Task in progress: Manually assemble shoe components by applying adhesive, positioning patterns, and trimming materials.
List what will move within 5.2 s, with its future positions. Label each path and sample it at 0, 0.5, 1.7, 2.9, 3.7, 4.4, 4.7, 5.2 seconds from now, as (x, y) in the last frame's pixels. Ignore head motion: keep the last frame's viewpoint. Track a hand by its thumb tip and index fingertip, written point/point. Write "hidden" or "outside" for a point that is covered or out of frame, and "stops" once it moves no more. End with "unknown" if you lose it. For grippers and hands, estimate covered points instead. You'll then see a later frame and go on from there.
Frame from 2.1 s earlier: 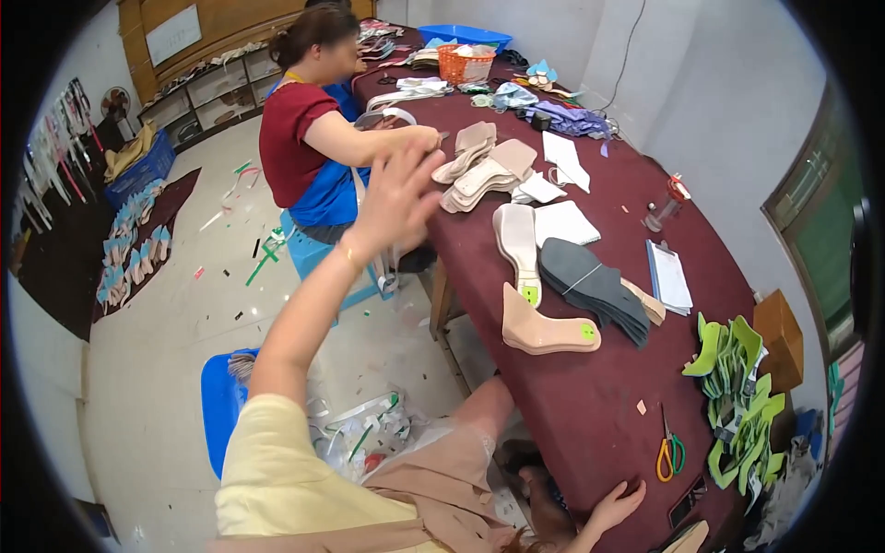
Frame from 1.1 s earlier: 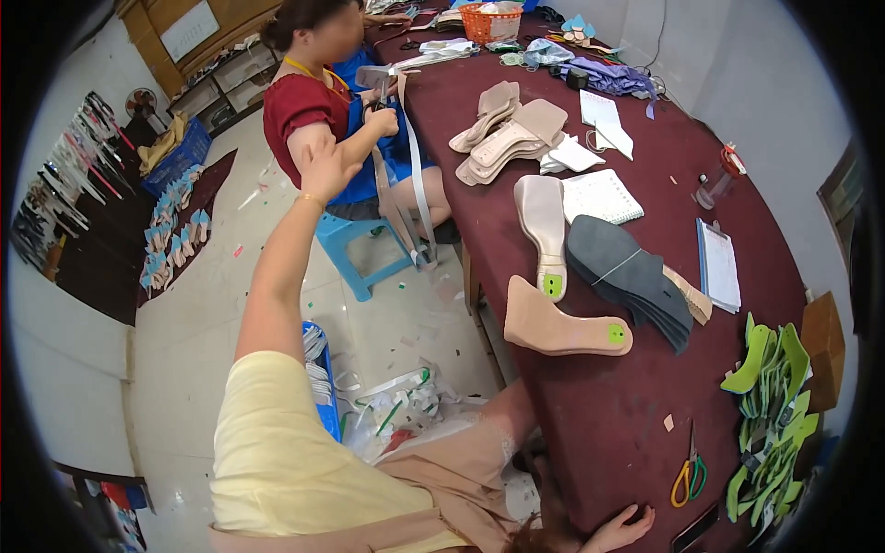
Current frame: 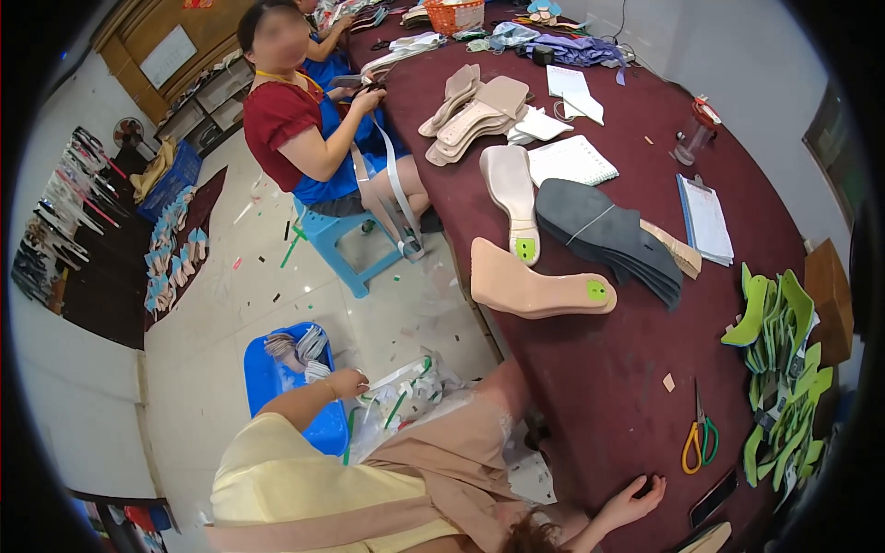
left hand: (367, 390)/(366, 386) (367, 399)/(366, 394) (378, 401)/(376, 395) (262, 114)/(263, 86) (388, 343)/(379, 332) (557, 304)/(550, 261) (567, 315)/(556, 275) (538, 291)/(539, 273)
right hand: (648, 478)/(657, 479) (646, 477)/(655, 478) (645, 475)/(653, 476) (644, 474)/(654, 475) (575, 494)/(584, 487) (667, 373)/(680, 359) (644, 377)/(661, 360) (554, 305)/(578, 275)

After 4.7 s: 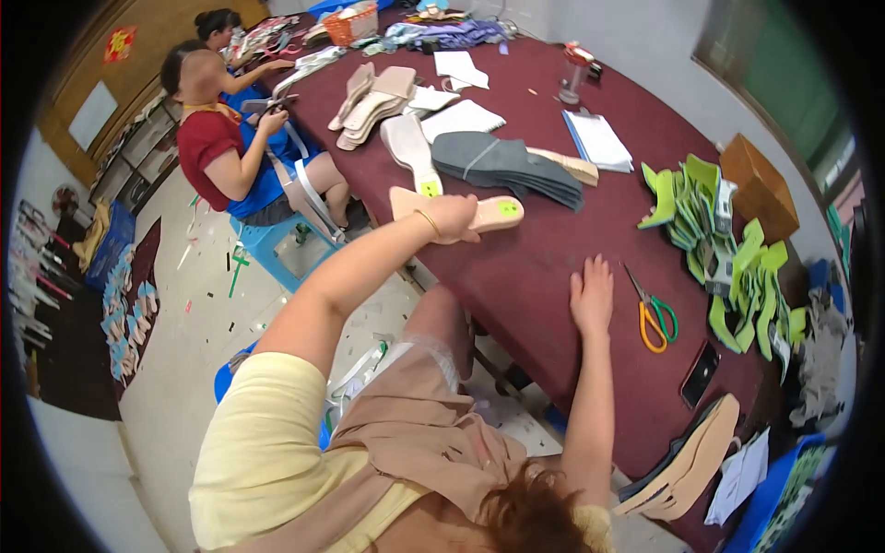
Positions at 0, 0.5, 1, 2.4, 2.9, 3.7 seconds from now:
left hand: (481, 237)/(464, 209) (453, 227)/(450, 213) (474, 203)/(482, 194) (548, 350)/(539, 345) (563, 341)/(551, 337) (546, 303)/(546, 289)
right hand: (575, 277)/(586, 259) (468, 231)/(481, 201) (532, 298)/(548, 268) (468, 453)/(463, 445) (473, 399)/(467, 402) (586, 292)/(577, 288)

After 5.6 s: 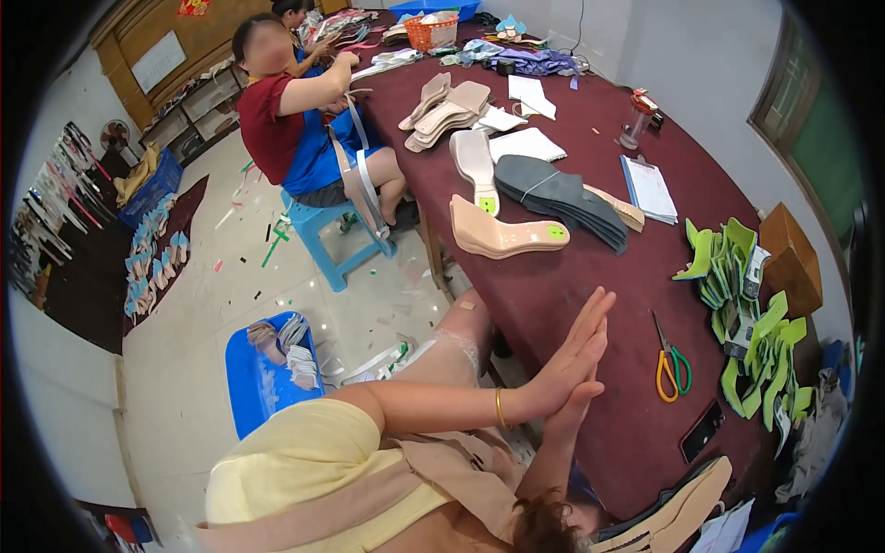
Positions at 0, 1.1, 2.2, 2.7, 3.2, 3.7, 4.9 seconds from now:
left hand: (600, 336)/(603, 291) (507, 452)/(525, 446) (534, 389)/(535, 381) (499, 350)/(501, 349) (532, 361)/(543, 351) (539, 348)/(548, 326) (555, 328)/(564, 299)
right hand: (612, 386)/(599, 326) (478, 405)/(464, 362) (606, 424)/(555, 372) (559, 402)/(547, 370) (538, 368)/(538, 358) (537, 358)/(540, 344) (566, 338)/(533, 302)

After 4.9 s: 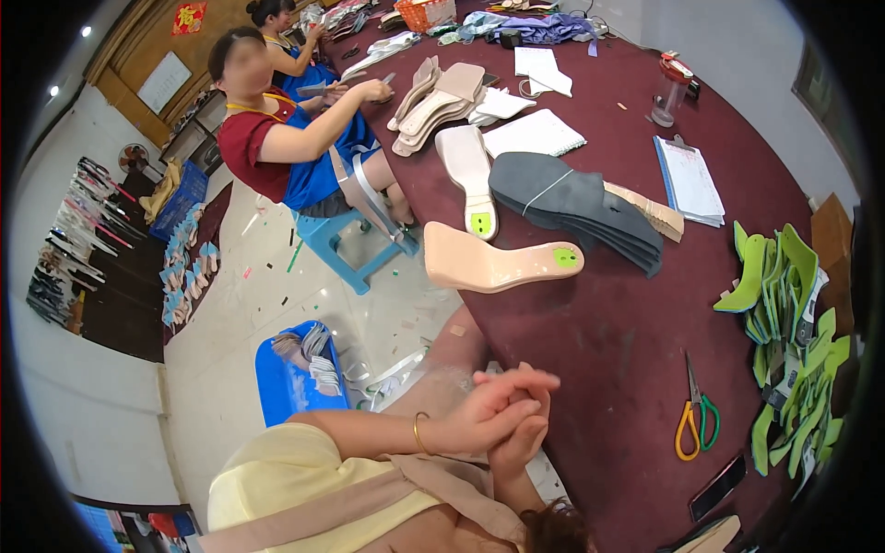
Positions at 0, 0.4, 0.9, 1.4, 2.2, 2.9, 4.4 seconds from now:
tan flat pattern piece with serrated tail: (714, 535) (714, 535) (714, 535) (714, 535) (714, 535) (714, 535) (685, 548)
left hand: (536, 408)/(553, 372) (552, 358)/(558, 315) (579, 505)/(630, 404) outside/(629, 527) (589, 509)/(623, 490) (600, 537)/(643, 522) outside/(705, 543)
right hand: (546, 426)/(519, 365) (506, 445)/(557, 380) (614, 491)/(626, 421) (686, 536)/(734, 459) outside/(740, 515) (677, 531)/(679, 464) (706, 548)/(707, 543)

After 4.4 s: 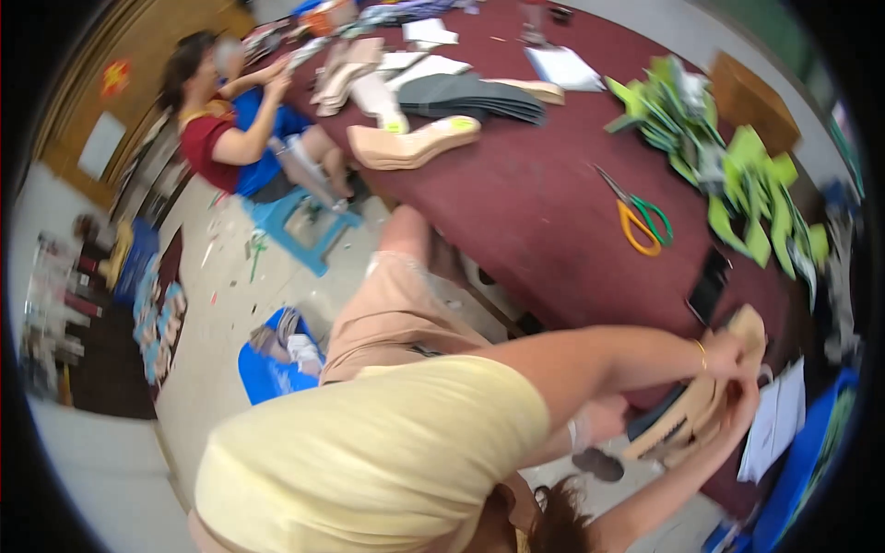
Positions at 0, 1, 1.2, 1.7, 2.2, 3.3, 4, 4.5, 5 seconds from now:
tan flat pattern piece with serrated tail: (719, 376) (649, 249) (563, 256) (539, 220) (552, 226) stops
lime green insole with grey and white underside: (628, 105) (628, 105) (628, 105) (628, 105) (633, 79) (593, 94) (594, 89) (601, 98) (600, 99)
left hand: (743, 373)/(737, 357) (317, 3)/(331, 0) (279, 96)/(284, 90) (431, 179)/(428, 172) (371, 137)/(364, 126) (573, 102)/(597, 116) (575, 99)/(598, 111) (582, 104)/(602, 117) (585, 95)/(600, 109)
right hand: (743, 372)/(741, 367) (625, 266)/(636, 255) (526, 257)/(534, 242) (545, 195)/(547, 178) (633, 113)/(630, 102) (641, 115)/(641, 102) (589, 129)/(599, 108) (584, 116)/(591, 91) (580, 112)/(592, 93)

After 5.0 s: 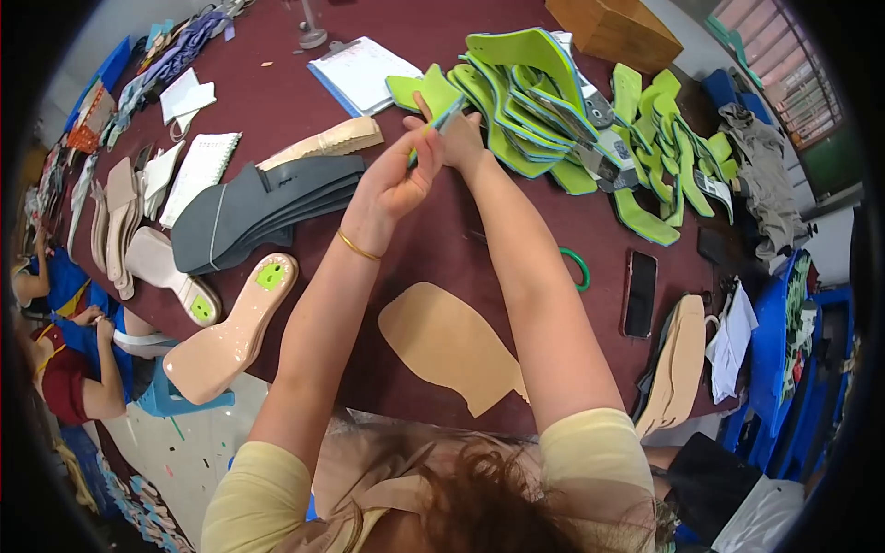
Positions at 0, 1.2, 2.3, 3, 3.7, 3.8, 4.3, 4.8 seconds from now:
lime green insole with grey and white underside: (438, 113) (424, 126) (408, 125) (375, 489) (376, 536) (373, 538) (478, 549) (502, 512)
left hand: (416, 123)/(445, 135) (431, 72)/(420, 80) (421, 51)/(420, 57) (369, 412)/(364, 357) (356, 471)/(353, 426) (355, 476)/(349, 430) (455, 543)/outside (457, 509)/(466, 502)
right hand: (410, 131)/(417, 95) (417, 123)/(418, 104) (427, 122)/(424, 97) (408, 368)/(414, 370) (415, 477)/(413, 459) (408, 480)/(406, 465) (525, 471)/(443, 474) (521, 456)/(464, 432)

